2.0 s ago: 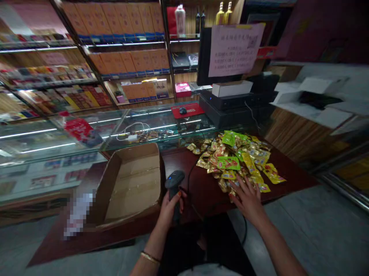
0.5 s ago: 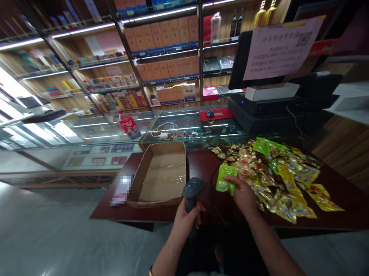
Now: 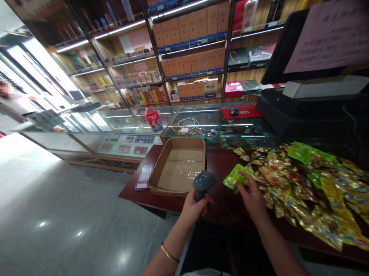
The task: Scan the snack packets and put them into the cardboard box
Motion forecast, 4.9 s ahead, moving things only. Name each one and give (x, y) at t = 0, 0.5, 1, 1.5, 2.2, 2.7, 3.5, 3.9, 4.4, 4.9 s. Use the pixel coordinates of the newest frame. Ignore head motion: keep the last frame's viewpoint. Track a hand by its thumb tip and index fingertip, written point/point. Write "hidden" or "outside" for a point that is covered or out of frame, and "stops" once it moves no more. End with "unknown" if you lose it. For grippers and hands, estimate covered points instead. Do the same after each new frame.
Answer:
black barcode scanner: (203, 186) (207, 194) (217, 201) (216, 202) (212, 197) (212, 195) (212, 196) (213, 195) (217, 193) (216, 192)
green snack packet: (237, 177) (239, 180) (241, 178) (242, 177) (197, 165) (190, 169) stops
gold foil snack packet: hidden hidden hidden hidden hidden (286, 176) (239, 176) (236, 177) stops
left hand: (211, 196)/(206, 196) (216, 204)/(211, 205) (216, 215)/(220, 209) (216, 217)/(221, 214) (219, 206)/(215, 205) (218, 205)/(214, 204) (219, 207)/(213, 207) (220, 206)/(215, 204) (225, 204)/(219, 204) (224, 203)/(218, 205)
right hand: (237, 182)/(240, 170) (243, 181)/(241, 177) (245, 179)/(242, 181) (246, 177)/(242, 178) (207, 157)/(207, 152) (280, 175)/(295, 171) (246, 179)/(242, 177) (241, 182)/(237, 178) stops

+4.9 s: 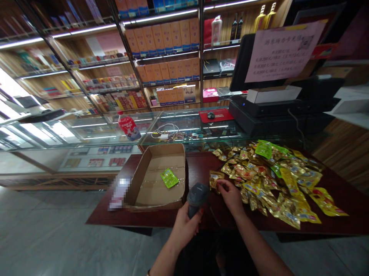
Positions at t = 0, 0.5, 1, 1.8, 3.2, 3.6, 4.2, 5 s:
gold foil snack packet: (216, 180) (192, 161) (174, 176) stops
gold foil snack packet: hidden hidden (242, 168) (213, 180) (218, 181) (201, 177) (175, 169) (175, 169)
gold foil snack packet: hidden hidden hidden hidden hidden hidden (237, 173) (224, 178)
right hand: (219, 184)/(217, 182) (195, 164)/(195, 158) (239, 167)/(241, 162) (219, 184)/(216, 181) (218, 184)/(223, 171) unknown

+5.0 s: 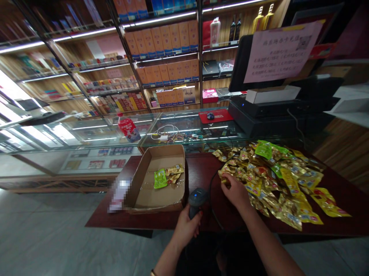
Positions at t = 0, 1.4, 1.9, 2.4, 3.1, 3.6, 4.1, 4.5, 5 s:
gold foil snack packet: (224, 179) hidden (218, 180) (200, 171) (175, 159) stops
gold foil snack packet: hidden hidden hidden hidden hidden (224, 187) (225, 182) (227, 186) (218, 194)

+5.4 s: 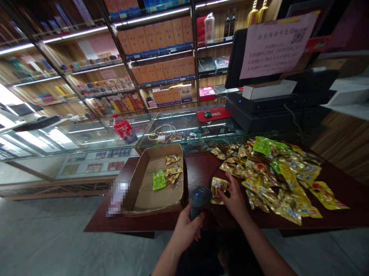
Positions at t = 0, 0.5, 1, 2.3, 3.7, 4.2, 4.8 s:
gold foil snack packet: (219, 190) (219, 188) (204, 163) (168, 162) stops
right hand: (219, 189)/(226, 173) (220, 187)/(226, 172) (210, 160)/(212, 155) (222, 197)/(211, 185) (221, 191)/(224, 178) stops

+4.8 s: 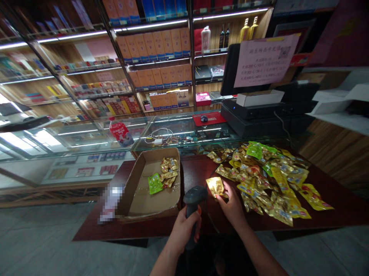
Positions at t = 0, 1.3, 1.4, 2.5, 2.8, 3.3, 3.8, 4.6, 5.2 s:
black barcode scanner: (194, 200) (193, 203) (193, 203) (200, 206) (202, 206) (202, 206) (202, 206) (199, 206) (203, 200)
gold foil snack packet: (216, 186) (155, 168) stops
gold foil snack packet: (224, 171) (222, 170) (222, 171) (216, 179) (217, 179) (216, 179) stops
left hand: (202, 209)/(199, 214) (199, 210)/(197, 209) (199, 210)/(197, 209) (208, 216)/(203, 218) (211, 217)/(206, 219) (210, 217)/(205, 221) (211, 217)/(206, 219) (207, 218)/(203, 220) (211, 209)/(207, 212)
right hand: (218, 194)/(221, 181) (226, 176)/(222, 168) (226, 178)/(223, 170) (220, 186)/(218, 177) (220, 186)/(219, 176) (219, 186)/(218, 176) (218, 186)/(218, 176) (217, 187)/(218, 176) (215, 190)/(217, 178)

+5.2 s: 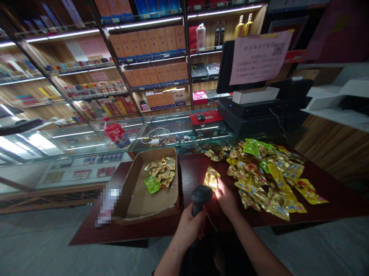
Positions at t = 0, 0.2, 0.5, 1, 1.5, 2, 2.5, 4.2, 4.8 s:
black barcode scanner: (201, 199) (203, 197) (202, 197) (195, 203) (192, 202) (194, 203) (194, 202) (201, 206) (193, 201)
gold foil snack packet: (212, 179) (212, 178) (211, 179) (214, 174) (155, 182) stops
green snack packet: (251, 146) (251, 146) (251, 146) (251, 146) (251, 146) (249, 146) (222, 167) (217, 185) (187, 166)
left hand: (209, 208)/(204, 211) (211, 207)/(208, 207) (210, 207)/(206, 209) (203, 211)/(199, 211) (200, 211)/(197, 211) (201, 210)/(197, 211) (202, 210)/(198, 211) (210, 217)/(205, 221) (202, 207)/(199, 209)
right hand: (213, 188)/(214, 176) (213, 188)/(213, 176) (213, 189)/(213, 176) (214, 181)/(214, 169) (213, 171)/(209, 162) (244, 151)/(246, 143) (225, 166)/(226, 155) (215, 186)/(218, 178) (190, 167)/(193, 157)

